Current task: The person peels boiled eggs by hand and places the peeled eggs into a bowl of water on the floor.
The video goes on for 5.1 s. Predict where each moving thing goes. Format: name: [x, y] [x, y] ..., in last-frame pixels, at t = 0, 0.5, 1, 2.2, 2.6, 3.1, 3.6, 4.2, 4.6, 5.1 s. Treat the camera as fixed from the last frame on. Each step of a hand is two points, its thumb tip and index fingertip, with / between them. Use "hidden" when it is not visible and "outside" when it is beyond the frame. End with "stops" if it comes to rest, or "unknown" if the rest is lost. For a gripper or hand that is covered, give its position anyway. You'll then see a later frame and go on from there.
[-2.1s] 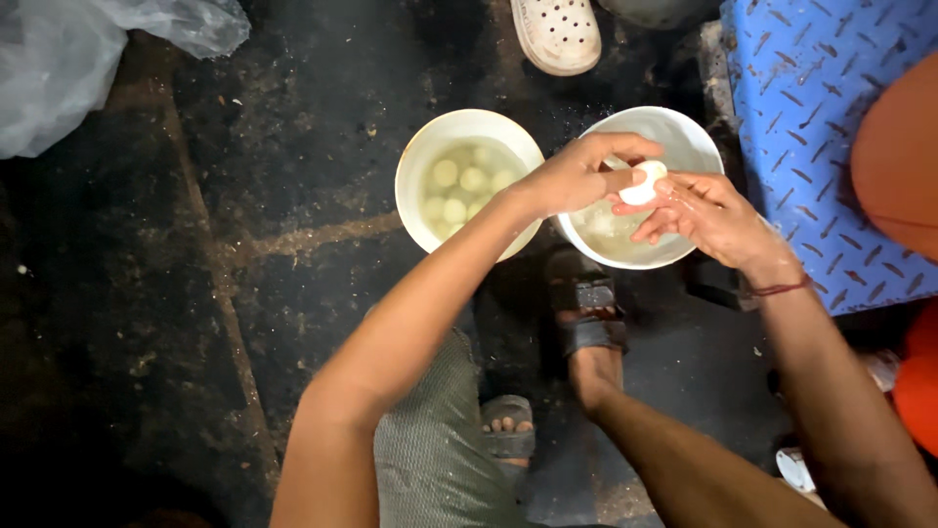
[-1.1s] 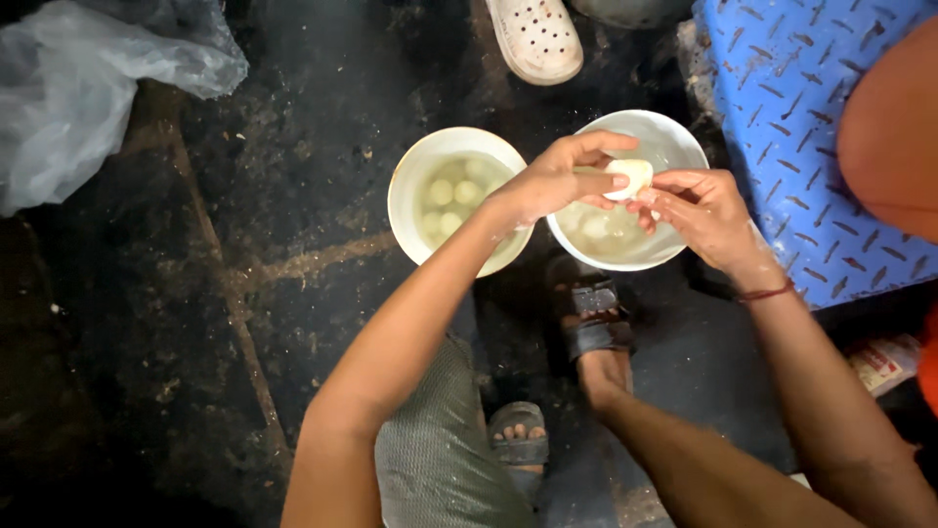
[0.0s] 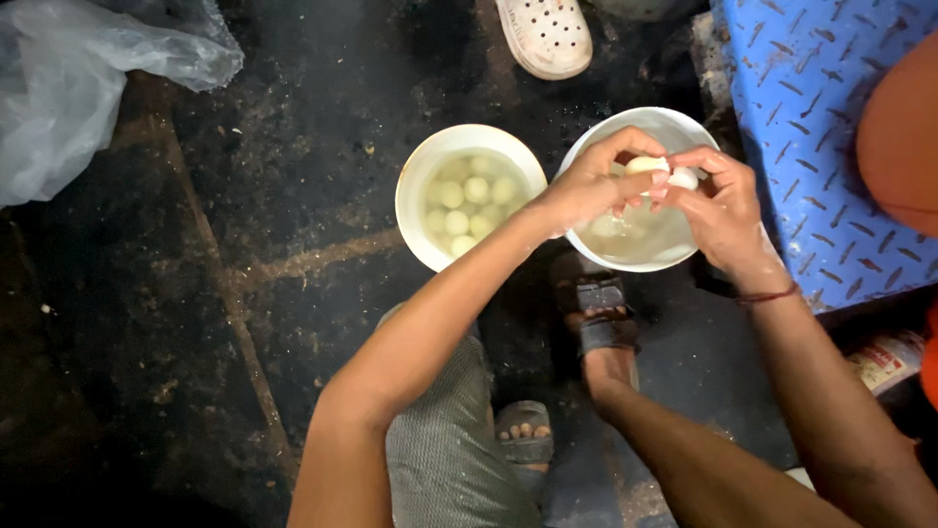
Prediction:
boiled egg: hidden hidden hidden hidden hidden [628, 170] [637, 167] [639, 157] [632, 150] [618, 152]
left hand: [662, 180]/[664, 159] [649, 163]/[668, 150] [647, 154]/[655, 149] [472, 193]/[467, 146] [488, 183]/[476, 154] [596, 172]/[596, 122] [638, 188]/[622, 152] [623, 172]/[642, 139] [636, 179]/[624, 163] [625, 159]/[632, 153]
right hand: [660, 192]/[663, 168] [707, 170]/[699, 164] [689, 174]/[694, 188] [617, 203]/[627, 183] [598, 233]/[608, 201] [643, 165]/[630, 144] [640, 171]/[635, 153] [654, 167]/[651, 137] [650, 165]/[643, 139] [647, 161]/[631, 148]

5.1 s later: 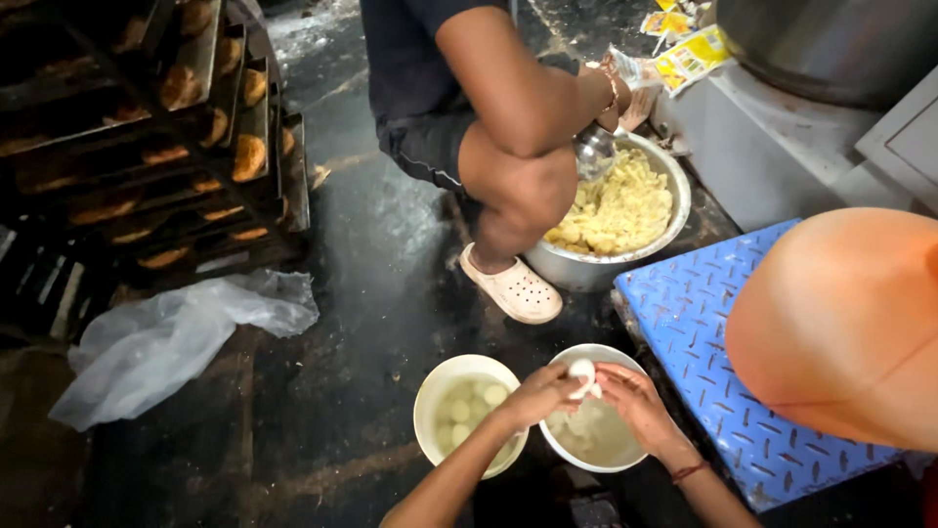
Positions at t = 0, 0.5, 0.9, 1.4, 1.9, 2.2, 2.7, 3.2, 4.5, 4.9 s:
boiled egg: [580, 374] [582, 384] [583, 377] [585, 382] [597, 390] [597, 396] [596, 383] [599, 390] [604, 390] [591, 393]
left hand: [583, 377]/[590, 374] [583, 397]/[575, 395] [572, 365]/[587, 372] [569, 358]/[595, 387] [588, 364]/[608, 393] [595, 369]/[612, 393] [606, 392]/[603, 388] [604, 405]/[592, 379] stops
right hand: [604, 381]/[592, 372] [599, 390]/[587, 379] [605, 389]/[596, 382] [597, 400]/[586, 397] [618, 387]/[609, 379] [624, 382]/[617, 373] [613, 387]/[606, 375] [622, 376]/[616, 374] [617, 380]/[617, 371] [607, 385]/[597, 378]

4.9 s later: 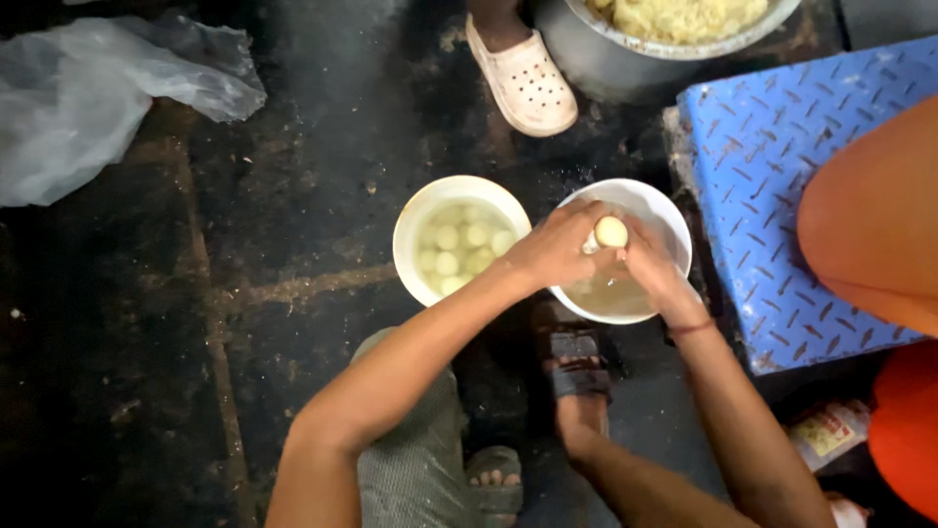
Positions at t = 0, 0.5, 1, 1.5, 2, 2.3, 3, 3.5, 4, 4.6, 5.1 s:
boiled egg: [611, 232] hidden hidden hidden [609, 208] [508, 215] hidden hidden hidden hidden hidden
boiled egg: hidden hidden hidden hidden hidden hidden hidden [613, 226] [644, 189] [624, 215] [627, 226]
left hand: [618, 254]/[618, 211] [576, 266]/[572, 247] [578, 270]/[579, 247] [594, 260]/[592, 228] [581, 295]/[585, 283] [606, 293]/[605, 275] [603, 272]/[604, 232] [595, 206]/[591, 206] [602, 238]/[601, 217] [622, 240]/[614, 195] [619, 247]/[623, 207]
right hand: [622, 221]/[610, 211] [603, 262]/[603, 244] [597, 263]/[603, 250] [598, 260]/[604, 224] [617, 193]/[598, 189] [589, 192]/[572, 183] [604, 244]/[603, 219] [600, 240]/[606, 206] [630, 192]/[653, 166] [646, 212]/[637, 205] [617, 233]/[619, 209]

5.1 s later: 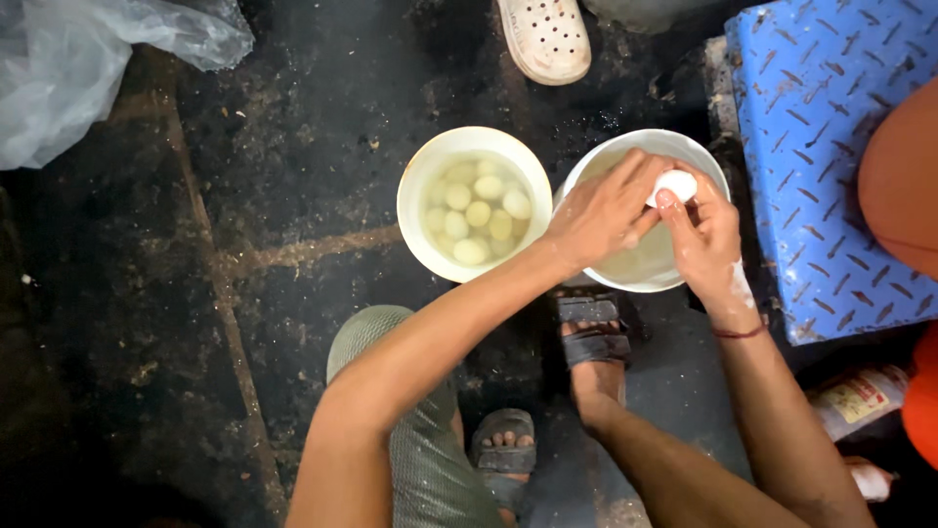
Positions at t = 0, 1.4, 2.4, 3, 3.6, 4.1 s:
boiled egg: [673, 188] [662, 160] [647, 179] [646, 196] [644, 183] [647, 172]
left hand: [662, 213]/[669, 165] [654, 155]/[675, 154] [670, 154]/[670, 164] [667, 167]/[663, 164] [658, 153]/[661, 177] [644, 137]/[657, 166]
right hand: [660, 196]/[664, 167] [679, 189]/[669, 177] [683, 206]/[674, 200] [631, 220]/[638, 220] [646, 206]/[645, 197] [677, 202]/[678, 195]

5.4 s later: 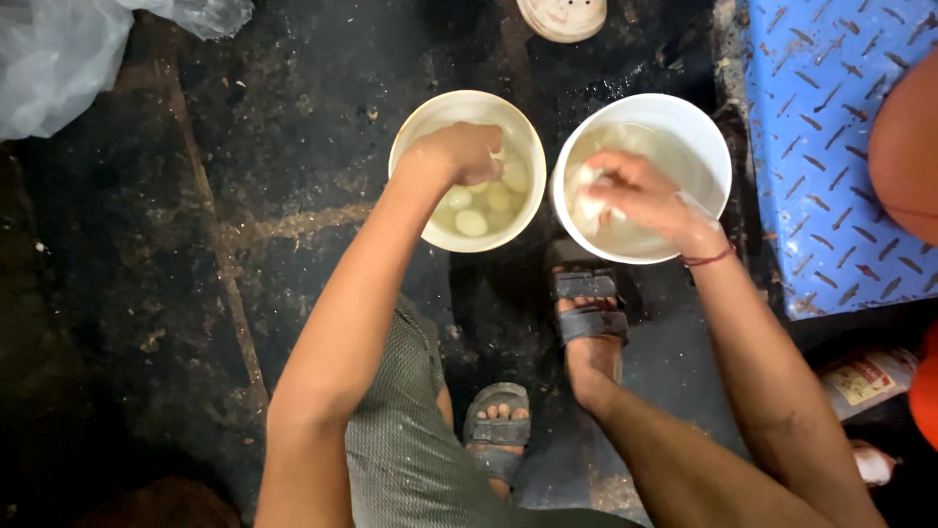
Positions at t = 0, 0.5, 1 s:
left hand: [495, 170]/[493, 152] [492, 173]/[484, 161] [466, 170]/[474, 170]
right hand: [585, 194]/[585, 177] [621, 212]/[633, 190] [610, 235]/[618, 192]

